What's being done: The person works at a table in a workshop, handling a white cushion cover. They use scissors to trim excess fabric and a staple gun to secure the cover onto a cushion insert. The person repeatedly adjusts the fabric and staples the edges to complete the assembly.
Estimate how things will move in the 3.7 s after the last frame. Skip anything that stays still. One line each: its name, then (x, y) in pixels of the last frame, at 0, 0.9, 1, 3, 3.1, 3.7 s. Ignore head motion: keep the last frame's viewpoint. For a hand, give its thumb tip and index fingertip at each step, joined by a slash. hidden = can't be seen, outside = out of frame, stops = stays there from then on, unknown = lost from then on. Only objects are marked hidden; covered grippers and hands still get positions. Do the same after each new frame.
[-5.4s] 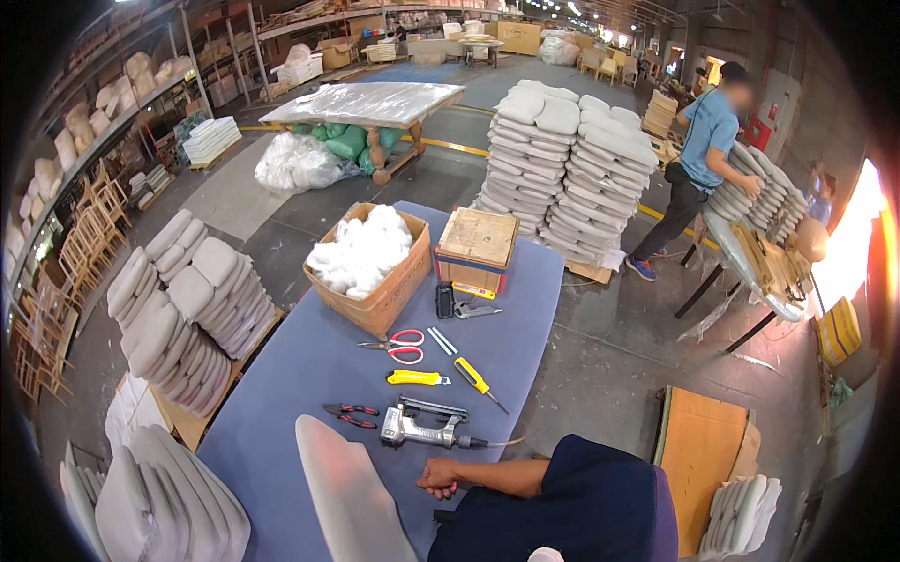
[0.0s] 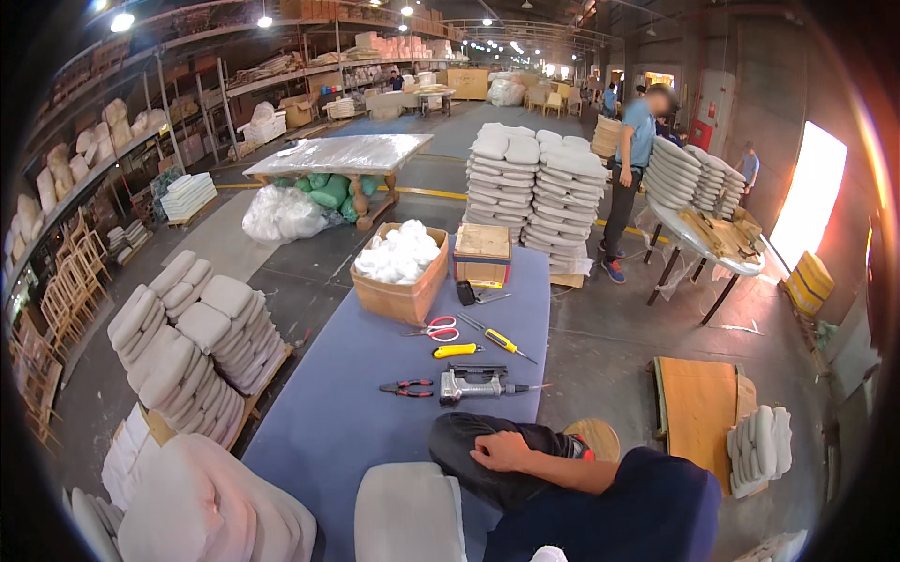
right hand: (473, 457)/(483, 456) (454, 454)/(444, 432) (454, 453)/(444, 432) (448, 436)/(442, 419) (448, 437)/(443, 421) (464, 448)/(451, 438)

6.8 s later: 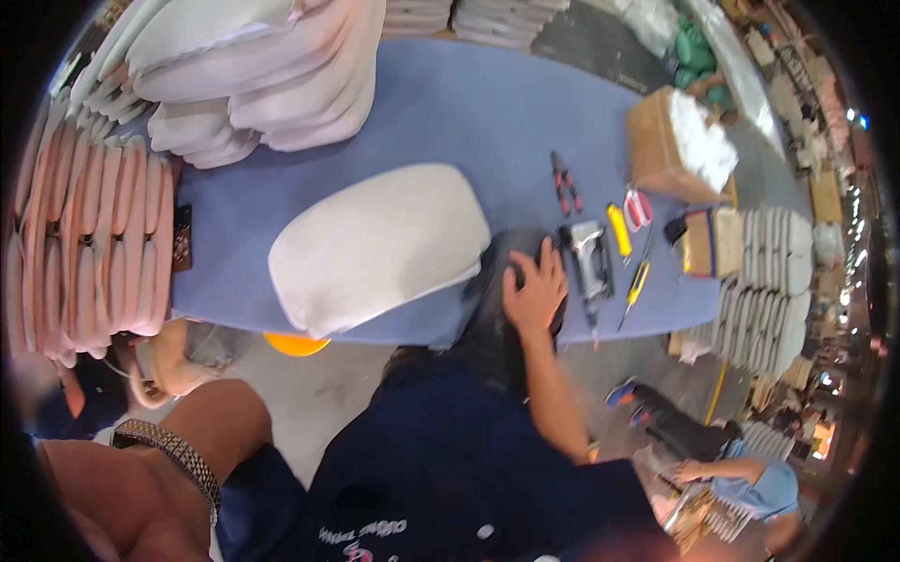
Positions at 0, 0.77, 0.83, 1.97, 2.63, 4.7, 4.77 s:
light gray fabric-covered cushion: (380, 247) (382, 247) (382, 248) (433, 230) (432, 218) (459, 230) (454, 229)
right hand: (512, 270)/(518, 251) (516, 271)/(521, 254) (519, 270)/(524, 255) (459, 248)/(468, 243) (468, 178)/(470, 200) (490, 205)/(479, 198) (467, 236)/(457, 225)

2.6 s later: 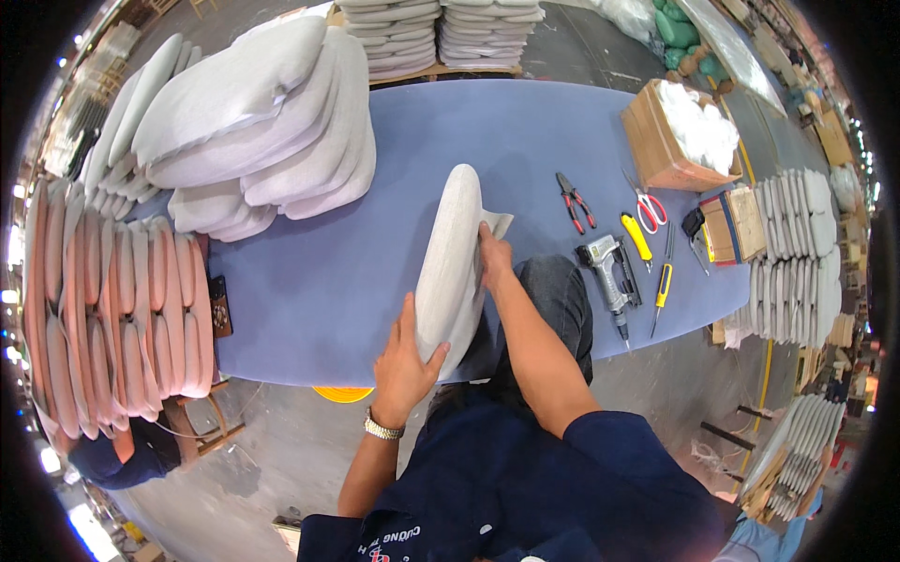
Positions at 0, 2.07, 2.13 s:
light gray fabric-covered cushion: (453, 267) (478, 276) (473, 276)
left hand: (446, 348)/(405, 297) (400, 336)/(419, 326) (397, 336)/(417, 326)
right hand: (481, 221)/(488, 241) (499, 254)/(489, 248) (481, 288)/(471, 277)

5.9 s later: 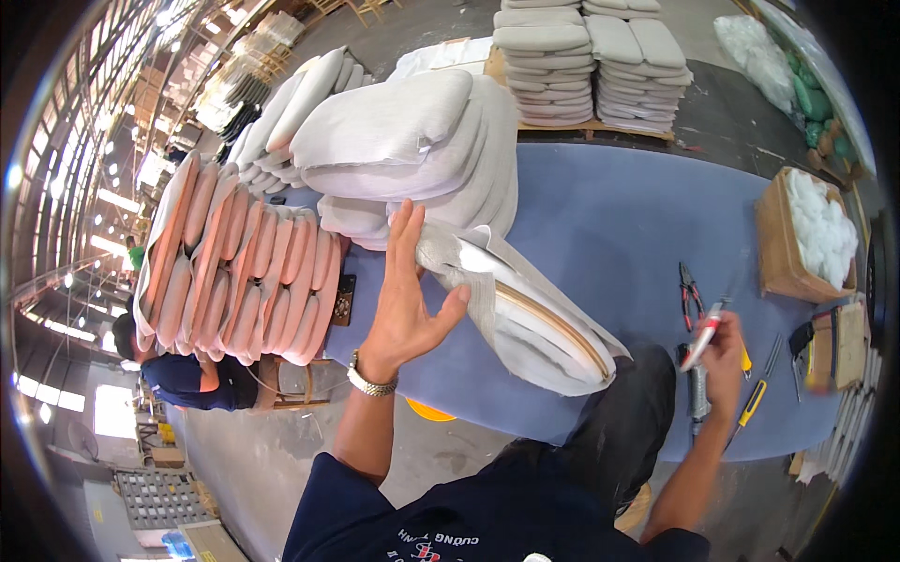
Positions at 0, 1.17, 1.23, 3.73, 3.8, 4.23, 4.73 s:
light gray fabric-covered cushion: (523, 309) (491, 315) (494, 316) (503, 297) stops
red and white scissors: (707, 329) (496, 370) (502, 376) (545, 333) (546, 330) (544, 326) (537, 324)
left hand: (460, 287)/(414, 205) (461, 315)/(441, 250) (456, 315)/(439, 249) (469, 277)/(449, 208) stops
right hand: (695, 345)/(708, 318) (480, 402)/(498, 364) (488, 412)/(506, 374) (522, 359)/(569, 344) (522, 358)/(571, 343) (524, 354)/(571, 340) (510, 351)/(558, 328)

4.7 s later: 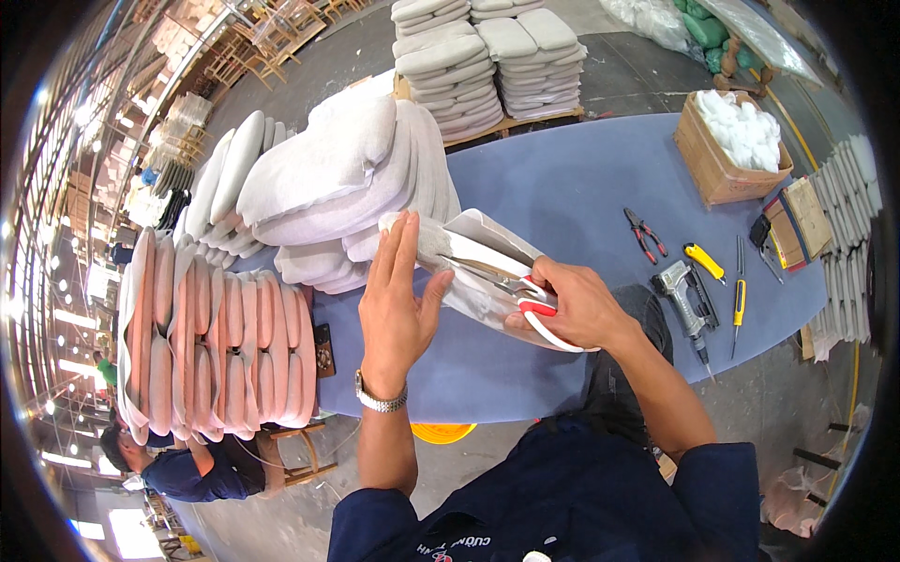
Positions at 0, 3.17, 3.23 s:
light gray fabric-covered cushion: (481, 273) (576, 320) (574, 322)
red and white scissors: (522, 292) (643, 315) (643, 315)
left hand: (448, 275)/(412, 215) (542, 386)/(522, 364) (541, 386)/(521, 363)
right hand: (507, 326)/(540, 294) (547, 369)/(549, 361) (546, 373)/(548, 365)

